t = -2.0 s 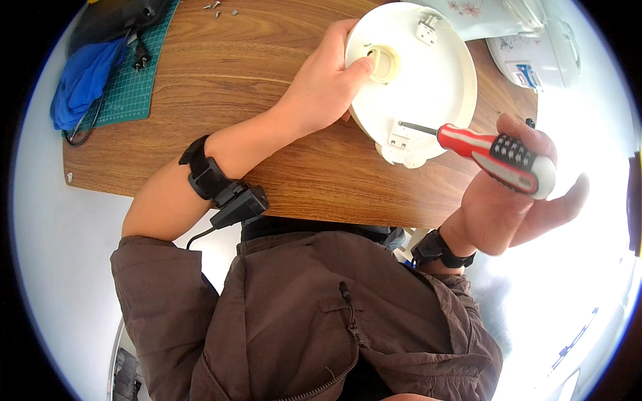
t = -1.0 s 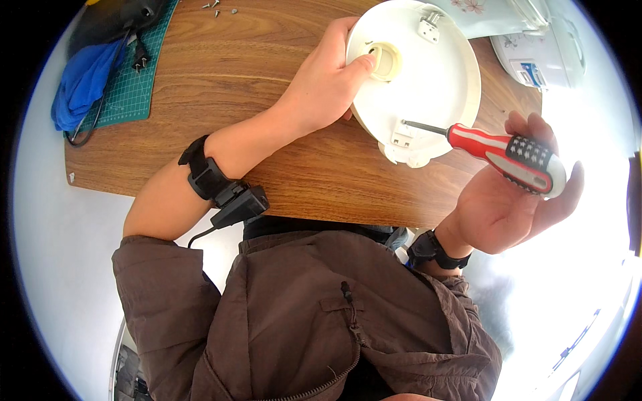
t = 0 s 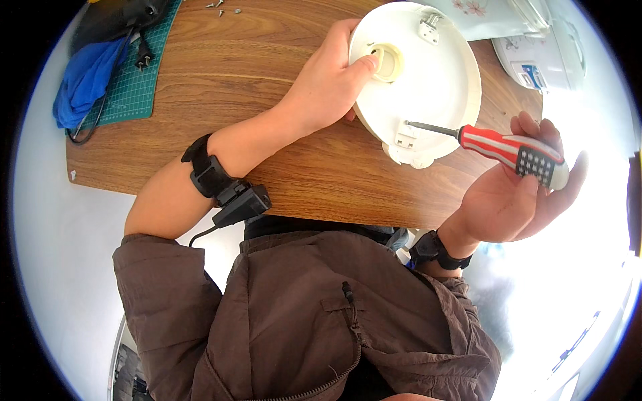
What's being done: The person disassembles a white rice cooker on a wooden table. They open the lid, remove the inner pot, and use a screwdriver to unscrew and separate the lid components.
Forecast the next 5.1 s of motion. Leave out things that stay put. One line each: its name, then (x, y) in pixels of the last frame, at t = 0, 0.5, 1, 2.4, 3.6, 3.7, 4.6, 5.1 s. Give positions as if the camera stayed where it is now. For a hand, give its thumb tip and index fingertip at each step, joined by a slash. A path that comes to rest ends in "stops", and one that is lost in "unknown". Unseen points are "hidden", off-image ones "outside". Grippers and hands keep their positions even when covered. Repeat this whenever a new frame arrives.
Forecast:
round white outer lid: (416, 83) (417, 85) (420, 75) (422, 80) (417, 80) (416, 78) (422, 56) (252, 103)
stars-and-stripes screwdriver: (499, 147) (517, 181) (439, 134) outside (491, 122) (491, 126) (524, 174) (366, 132)
left hand: (377, 58)/(366, 35) (378, 59)/(368, 34) (384, 57)/(375, 32) (384, 53)/(374, 30) (367, 45)/(370, 25) (367, 43)/(370, 21) (345, 15)/(362, 12) (283, 2)/(355, 19)
right hand: (539, 175)/(585, 149) (479, 143)/(502, 136) (418, 126)/(422, 125) outside (475, 103)/(485, 85) (474, 106)/(481, 88) (450, 158)/(519, 71) (328, 134)/(345, 43)

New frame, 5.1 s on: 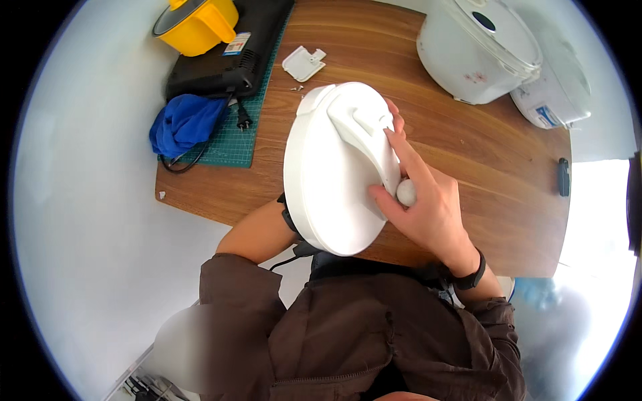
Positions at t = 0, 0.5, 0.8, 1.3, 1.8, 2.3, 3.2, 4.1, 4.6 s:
round white outer lid: (333, 172) (304, 147) (339, 165) (356, 183) (394, 165) outside (396, 1) (417, 10) (417, 10)
stars-and-stripes screwdriver: (406, 192) (469, 181) (454, 172) (440, 166) (463, 158) (451, 162) (430, 162) (425, 167) (427, 169)
curved white lid handle: (367, 140) (447, 118) (434, 125) (429, 134) (463, 113) outside outside (410, 9) (411, 8)
left hand: (350, 105)/(395, 113) (309, 82)/(378, 89) (371, 123)/(411, 113) (395, 160)/(409, 130) (381, 109)/(387, 108) outside/(283, 2) outside/(278, 1) (364, 21)/(348, 4) (363, 48)/(364, 41)
right hand: (382, 195)/(390, 133) (437, 166)/(458, 110) (425, 159)/(444, 116) (418, 151)/(423, 121) (442, 142)/(448, 127) (441, 148)/(449, 132) (421, 157)/(427, 140) (415, 161)/(424, 150) (416, 161)/(420, 147)

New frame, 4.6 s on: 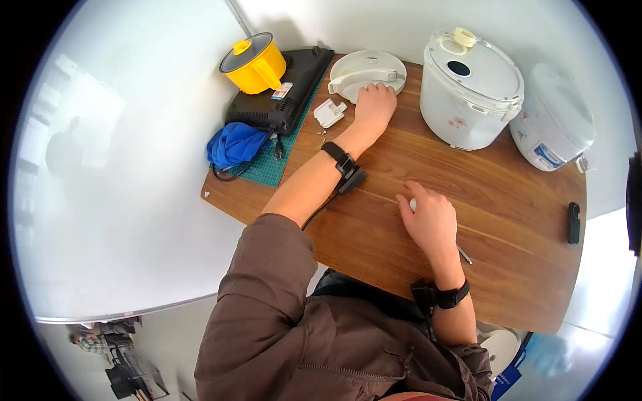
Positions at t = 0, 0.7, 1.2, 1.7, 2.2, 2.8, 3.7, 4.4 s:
stars-and-stripes screwdriver: (413, 206) (415, 205) (435, 197) (442, 192) (559, 233) (579, 200) (568, 184) (579, 192)
white rice cooker with metal inner lid: (469, 90) (469, 90) (473, 94) (461, 98) (447, 131) stops
cream steam valve cap: (464, 37) (464, 37) (464, 37) (464, 37) (464, 37) (367, 43) hidden (301, 134)
pale sealing ring: (452, 46) (452, 46) (452, 46) (452, 46) (452, 46) (452, 46) (452, 46) (311, 94)
left hand: (380, 102)/(381, 96) (395, 143)/(405, 132) (463, 108)/(467, 76) (457, 126)/(462, 98) (438, 169)/(442, 135) (371, 61)/(373, 38) (390, 101)/(402, 91) (305, 100)/(303, 96)
right hand: (402, 198)/(410, 186) (404, 195)/(413, 178) (423, 183)/(436, 166) (432, 179)/(438, 172) (547, 203)/(537, 200) (629, 169)/(610, 143) (601, 141)/(586, 120) unknown

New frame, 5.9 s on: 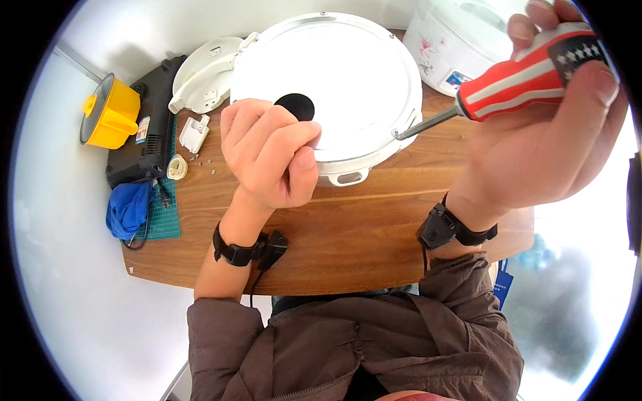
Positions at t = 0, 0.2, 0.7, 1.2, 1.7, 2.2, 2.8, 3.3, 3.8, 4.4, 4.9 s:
stars-and-stripes screwdriver: (515, 83) (507, 73) (505, 74) (511, 72) (511, 67) (501, 55) (481, 34) (465, 42) (469, 56) (452, 22) (499, 25)
white rice cooker with metal inner lid: (327, 98) (329, 100) (328, 100) (328, 99) (338, 93) (337, 94) (336, 97) (329, 99) (325, 99) (306, 90) (311, 87)
small metal screw: (395, 133) (395, 133) (394, 135) (390, 134) (378, 144) (385, 142) (395, 140) (394, 142) (396, 140) (389, 137) (367, 127)
left hand: (314, 141)/(313, 129) (313, 145)/(312, 133) (308, 145)/(310, 131) (311, 143)/(308, 133) (312, 143)/(313, 131) (310, 143)/(311, 132) (311, 143)/(311, 133) (310, 143)/(308, 136) (309, 145)/(310, 133) (370, 146)/(373, 122) (383, 137)/(377, 131)

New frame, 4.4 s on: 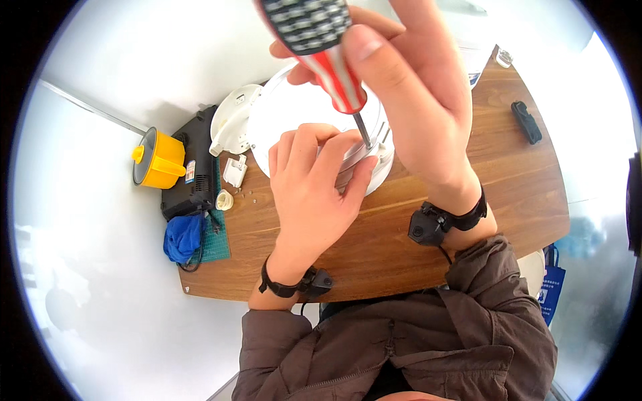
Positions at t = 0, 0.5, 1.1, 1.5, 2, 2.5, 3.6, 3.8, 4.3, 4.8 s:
stars-and-stripes screwdriver: (329, 62) (360, 41) (443, 29) (457, 29) (340, 80) (439, 86) (350, 112) (328, 117) (275, 118) (295, 92)
white rice cooker with metal inner lid: (313, 122) (317, 119) (320, 117) (331, 126) (331, 126) (342, 121) (339, 130) (341, 128) (353, 118) (351, 120)
small metal screw: (369, 147) (367, 143) (365, 140) (316, 128) hidden hidden hidden hidden hidden hidden
small metal screw: hidden hidden hidden hidden (254, 145) (254, 145) (254, 145) (330, 175) (341, 169) (346, 165)
left hand: (360, 158)/(352, 139) (368, 148)/(357, 145) (369, 140)/(355, 145) (319, 132)/(307, 128) (243, 130)/(242, 125) (257, 130)/(263, 123) (293, 156)/(300, 145) (295, 158)/(303, 148) (303, 164)/(311, 152) (310, 163)/(315, 151)

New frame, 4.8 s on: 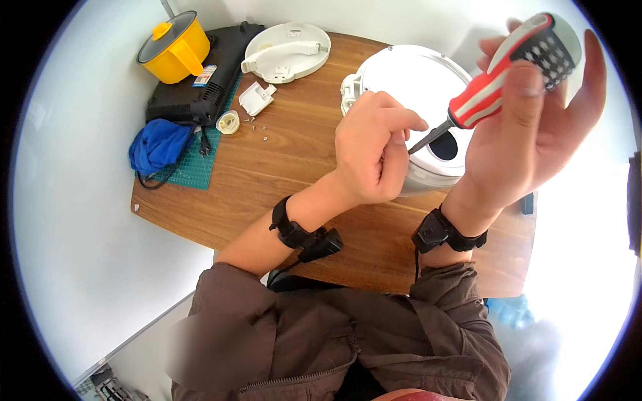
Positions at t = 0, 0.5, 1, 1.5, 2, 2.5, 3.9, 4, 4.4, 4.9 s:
stars-and-stripes screwdriver: (497, 86) (490, 89) (495, 90) (496, 89) (490, 91) (500, 96) (499, 93) (502, 93) (507, 96) (521, 112)
small metal screw: (409, 152) (408, 151) (406, 153) (405, 152) (403, 154) (403, 154) (403, 153) (403, 153) (403, 154) (396, 152)
left hand: (392, 132)/(418, 126) (397, 133)/(419, 127) (399, 137)/(421, 126) (399, 137)/(422, 126) (395, 129)/(413, 123) (396, 130)/(416, 123) (394, 132)/(416, 124) (395, 131)/(416, 124) (395, 120)/(407, 110) (394, 151)/(403, 139)
right hand: (529, 70)/(571, 34) (538, 92)/(575, 49) (529, 91)/(569, 49) (546, 94)/(572, 56) (545, 100)/(570, 57) (551, 106)/(575, 61) (564, 120)/(584, 65) (565, 122)/(587, 66) (577, 132)/(595, 72) unknown

